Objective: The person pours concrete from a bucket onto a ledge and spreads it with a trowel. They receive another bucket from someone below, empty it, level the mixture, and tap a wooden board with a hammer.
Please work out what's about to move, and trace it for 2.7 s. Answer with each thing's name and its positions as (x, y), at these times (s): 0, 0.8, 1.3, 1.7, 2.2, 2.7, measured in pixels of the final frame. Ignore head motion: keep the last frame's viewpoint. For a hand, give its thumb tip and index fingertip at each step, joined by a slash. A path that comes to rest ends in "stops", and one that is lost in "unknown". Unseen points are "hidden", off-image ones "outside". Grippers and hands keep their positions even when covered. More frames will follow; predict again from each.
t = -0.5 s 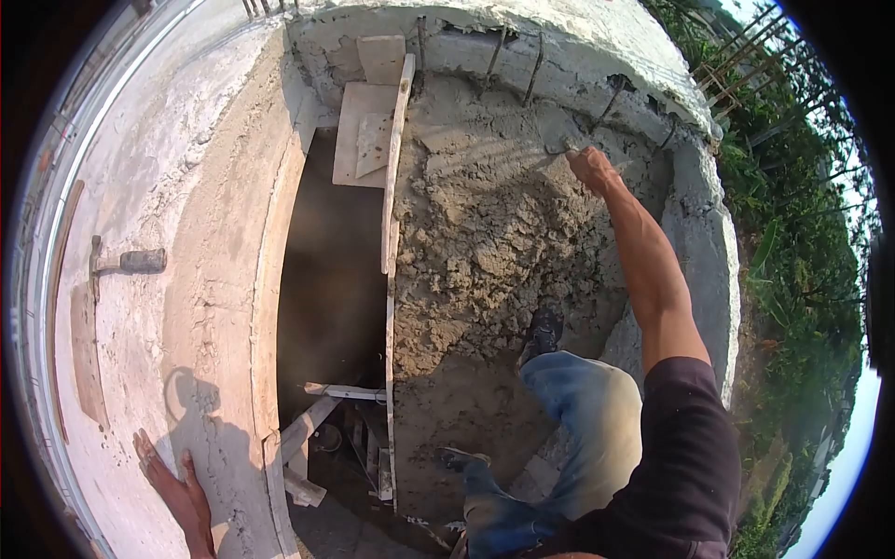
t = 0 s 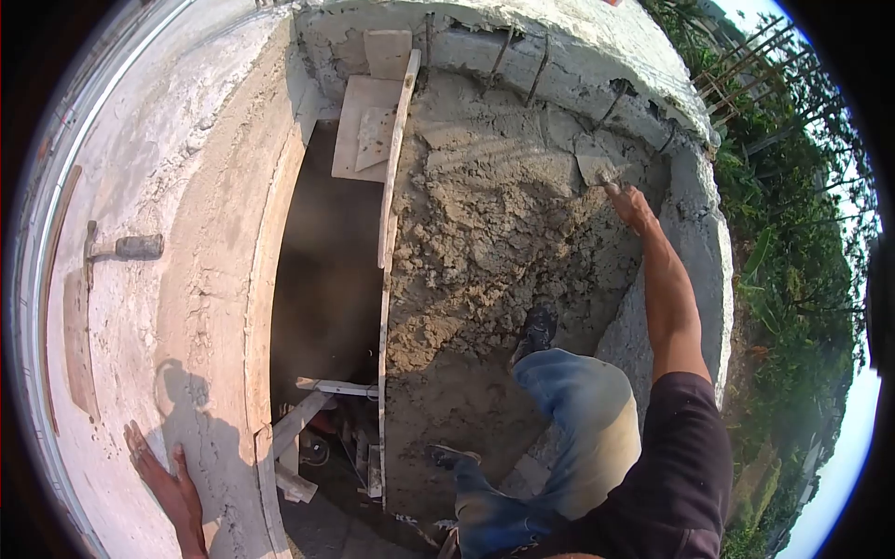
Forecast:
metal trowel: (596, 165) (645, 148) (549, 226) (434, 273) (421, 285) (520, 288)
right hand: (611, 186)/(623, 198) (661, 175)/(669, 177) (546, 246)/(546, 269) (454, 291)/(467, 288) (441, 304)/(457, 300) (524, 310)/(537, 309)

